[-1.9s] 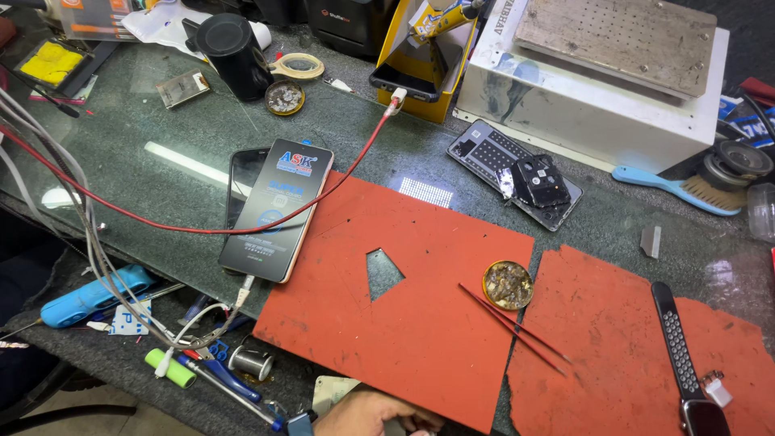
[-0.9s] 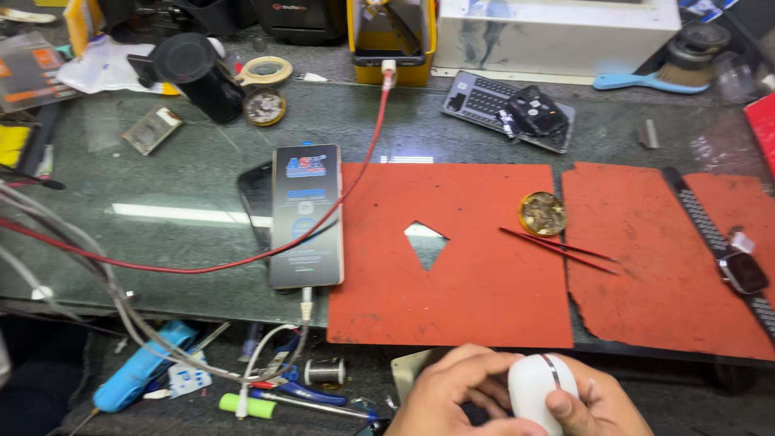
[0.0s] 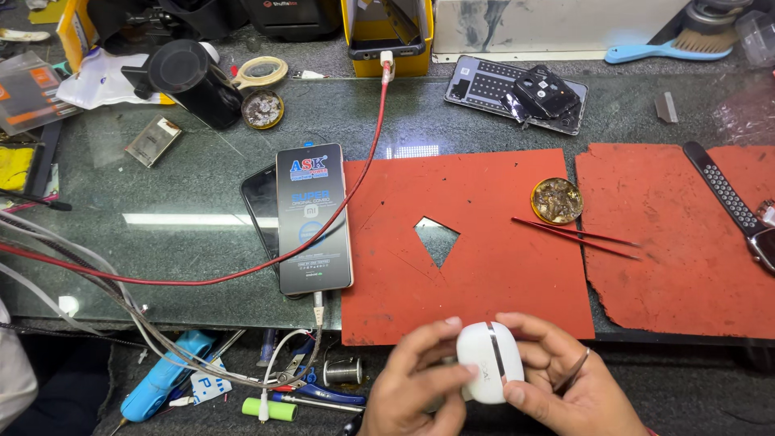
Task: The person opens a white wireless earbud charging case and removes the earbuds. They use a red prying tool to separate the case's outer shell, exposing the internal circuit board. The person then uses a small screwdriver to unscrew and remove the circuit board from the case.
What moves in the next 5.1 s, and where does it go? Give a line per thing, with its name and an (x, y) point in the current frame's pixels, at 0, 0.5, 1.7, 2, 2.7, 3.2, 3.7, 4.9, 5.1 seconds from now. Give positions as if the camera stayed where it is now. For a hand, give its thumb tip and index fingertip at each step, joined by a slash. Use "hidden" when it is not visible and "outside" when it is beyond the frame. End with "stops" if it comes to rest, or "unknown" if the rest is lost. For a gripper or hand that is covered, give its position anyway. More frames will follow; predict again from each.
white earbud charging case shell: (488, 362) (477, 378) (475, 374) (473, 373) (481, 369) (483, 367) (490, 392) (469, 397) (483, 402)
white earbud: hidden (509, 366) (505, 371) (504, 371) hidden hidden (521, 394) (672, 248) (672, 248)
white earbud: hidden (484, 355) (476, 352) (472, 351) hidden hidden (489, 370) (450, 370) (467, 378)
steel tweezers: (574, 372) (579, 358) (580, 412) (580, 404) (591, 423) (574, 391) (588, 364) (680, 399) (701, 408)
left hand: (463, 385)/(477, 368) (470, 406)/(454, 347) (472, 398)/(456, 350) (471, 397)/(453, 348) (475, 391)/(453, 341) (467, 386)/(457, 340) (467, 397)/(466, 353) (430, 395)/(460, 339) (456, 403)/(471, 344)
right hand: (511, 387)/(499, 325) (532, 364)/(507, 326) (521, 389)/(507, 356) (523, 387)/(510, 355) (506, 399)/(510, 345) (511, 399)/(508, 342) (533, 363)/(517, 334) (682, 267)/(693, 249) (589, 347)/(588, 326)

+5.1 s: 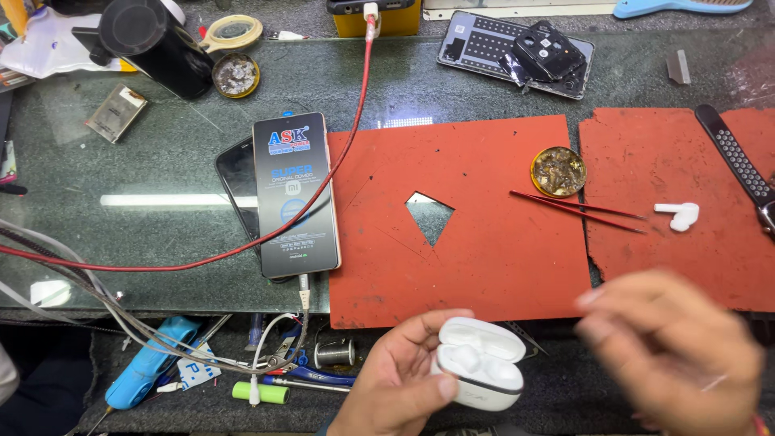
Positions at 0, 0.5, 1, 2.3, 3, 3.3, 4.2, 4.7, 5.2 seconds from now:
white earbud charging case shell: (477, 378) (481, 392) (484, 397) (397, 368) (413, 334) (427, 331) (443, 333) stops
white earbud: (461, 357) (485, 368) (496, 379) (644, 244) stops
steel tweezers: (708, 380) (552, 415) (557, 412) (691, 188) stops
small metal prying blade: (678, 67) (678, 67) (678, 67) (678, 67) (687, 55) (529, 283) (468, 317) stops
left hand: (449, 380)/(465, 318) (473, 399)/(460, 313) (478, 410)/(471, 334) (342, 322)/(392, 313) (370, 284)/(438, 273) (383, 270)/(449, 281) (399, 277)/(457, 280) stops
right hand: (589, 318)/(589, 297) (522, 400)/(488, 362) (513, 416)/(496, 371) (690, 81)/(711, 76) (686, 63)/(706, 51) (578, 297)/(564, 279) (486, 336)/(483, 306) (488, 337)/(481, 312) (494, 333)/(486, 316)

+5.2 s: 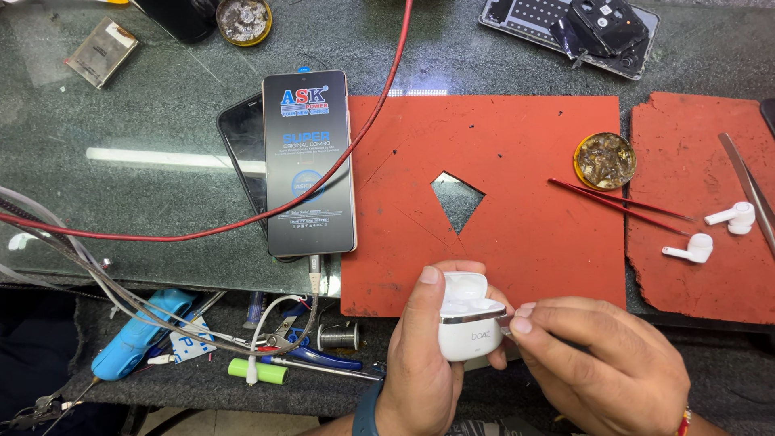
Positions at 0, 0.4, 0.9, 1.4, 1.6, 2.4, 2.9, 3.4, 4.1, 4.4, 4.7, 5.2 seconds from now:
white earbud charging case shell: (470, 332) (469, 337) (471, 338) (468, 341) (468, 343) (467, 343) (476, 343) (474, 348) (479, 352) (471, 350) (469, 350) (474, 345)
small metal prying blade: (506, 321) (500, 328) (497, 328) (496, 332) (494, 334) (494, 335) (508, 337) (493, 347) (483, 348) (479, 348) (475, 348) (491, 342)
left hand: (421, 273)/(481, 269) (427, 281)/(481, 275) (429, 287)/(479, 279) (435, 291)/(483, 285) (437, 290)/(488, 288) (421, 287)/(481, 282) (434, 288)/(489, 285) (439, 289)/(489, 285) (462, 306)/(492, 293) (443, 293)/(489, 290) stops
right hand: (521, 335)/(520, 319) (522, 338)/(516, 327) (518, 335)/(512, 324) (513, 346)/(504, 324) (517, 346)/(501, 326) (516, 351)/(506, 343) (516, 347)/(520, 330) (502, 359)/(497, 339) (518, 372)/(504, 345) (495, 361)/(492, 343) (499, 356)/(490, 350) (512, 358)/(505, 341)

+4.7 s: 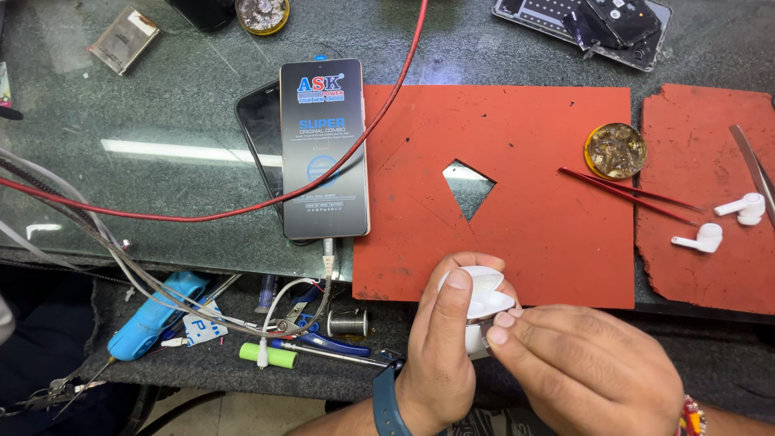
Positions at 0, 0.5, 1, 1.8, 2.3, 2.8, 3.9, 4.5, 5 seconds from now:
white earbud charging case shell: (481, 332) (486, 328) (479, 323) (481, 326) (477, 323) (481, 322) (483, 324) (513, 309) (492, 275)
small metal prying blade: (488, 328) (505, 323) (521, 318) (513, 322) (509, 319) (514, 319) (674, 174) (744, 135) (744, 135)
left hand: (449, 274)/(497, 271) (454, 274)/(499, 273) (442, 261)/(499, 269) (446, 269)/(500, 275) (437, 267)/(494, 270) (444, 268)/(497, 269) (448, 267)/(499, 267) (492, 263)/(520, 237) (484, 230)/(505, 222)
right hand: (511, 337)/(503, 329) (524, 339)/(518, 321) (539, 331)/(531, 308) (528, 333)/(525, 311) (533, 332)/(523, 316) (528, 328)/(524, 308) (682, 182)/(677, 165) (673, 209)/(679, 177) (623, 211)/(632, 176)

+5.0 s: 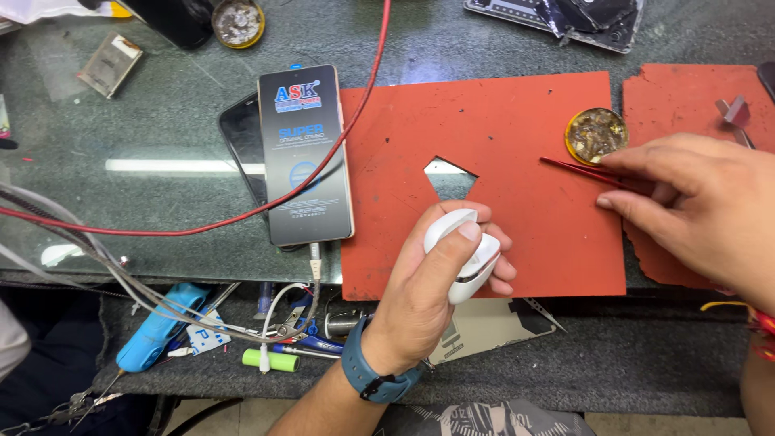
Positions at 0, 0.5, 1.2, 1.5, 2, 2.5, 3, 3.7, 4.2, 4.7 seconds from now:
white earbud charging case shell: (473, 269) (473, 267) (473, 258) (472, 255) (470, 260) (476, 264) (469, 265) (458, 269) (460, 277) (462, 283)
red tweezers: (603, 174) (660, 215) (609, 238) (589, 221) (559, 300) (567, 266) (525, 291) (513, 288) (627, 259) (626, 249)
left hand: (461, 226)/(485, 216) (459, 221)/(490, 217) (457, 220)/(484, 210) (457, 224)/(477, 201) (447, 214)/(482, 210) (468, 224)/(497, 227) (448, 214)/(491, 224) (431, 213)/(479, 221) (429, 212)/(490, 228) (433, 216)/(491, 235)
right hand: (609, 196)/(615, 160) (698, 201)/(693, 178) (588, 273)/(617, 234) (624, 259)/(625, 230) (608, 300)/(553, 308) (546, 298)/(550, 273) (540, 311)/(516, 293) (548, 324)/(521, 297) (558, 290)/(603, 254) (560, 293)/(587, 254)

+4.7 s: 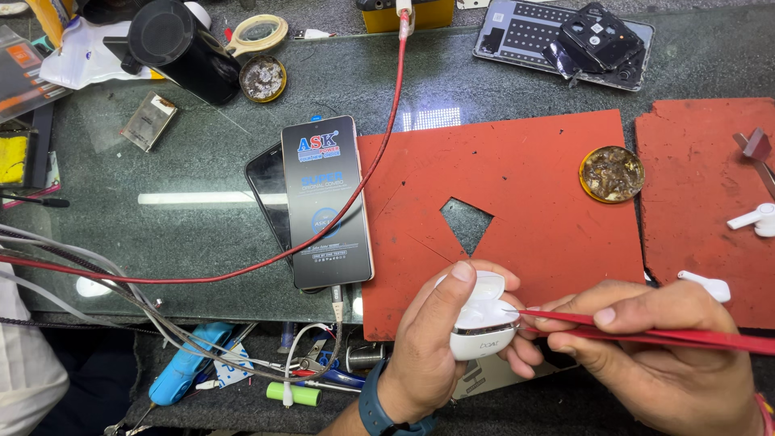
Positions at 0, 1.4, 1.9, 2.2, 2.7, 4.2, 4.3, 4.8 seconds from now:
white earbud charging case shell: (484, 333) (484, 332) (487, 335) (494, 333) (500, 341) (499, 337) (498, 333) (475, 265)
red tweezers: (648, 333) (624, 371) (624, 349) (684, 379) (570, 319) (611, 251) (611, 248) (618, 250)
left hand: (454, 265)/(513, 283) (461, 265)/(513, 274) (464, 264)/(518, 278) (465, 265)/(522, 279) (472, 266)/(529, 314) (464, 276)/(510, 241) (478, 294)/(497, 242) (492, 285)/(504, 252)
right hand: (587, 349)/(612, 312) (558, 366)/(598, 342) (557, 358)/(597, 324) (618, 347)/(634, 337) (527, 363)/(518, 282) (579, 279)/(544, 248) (584, 270)/(548, 239) (582, 271)/(560, 232)

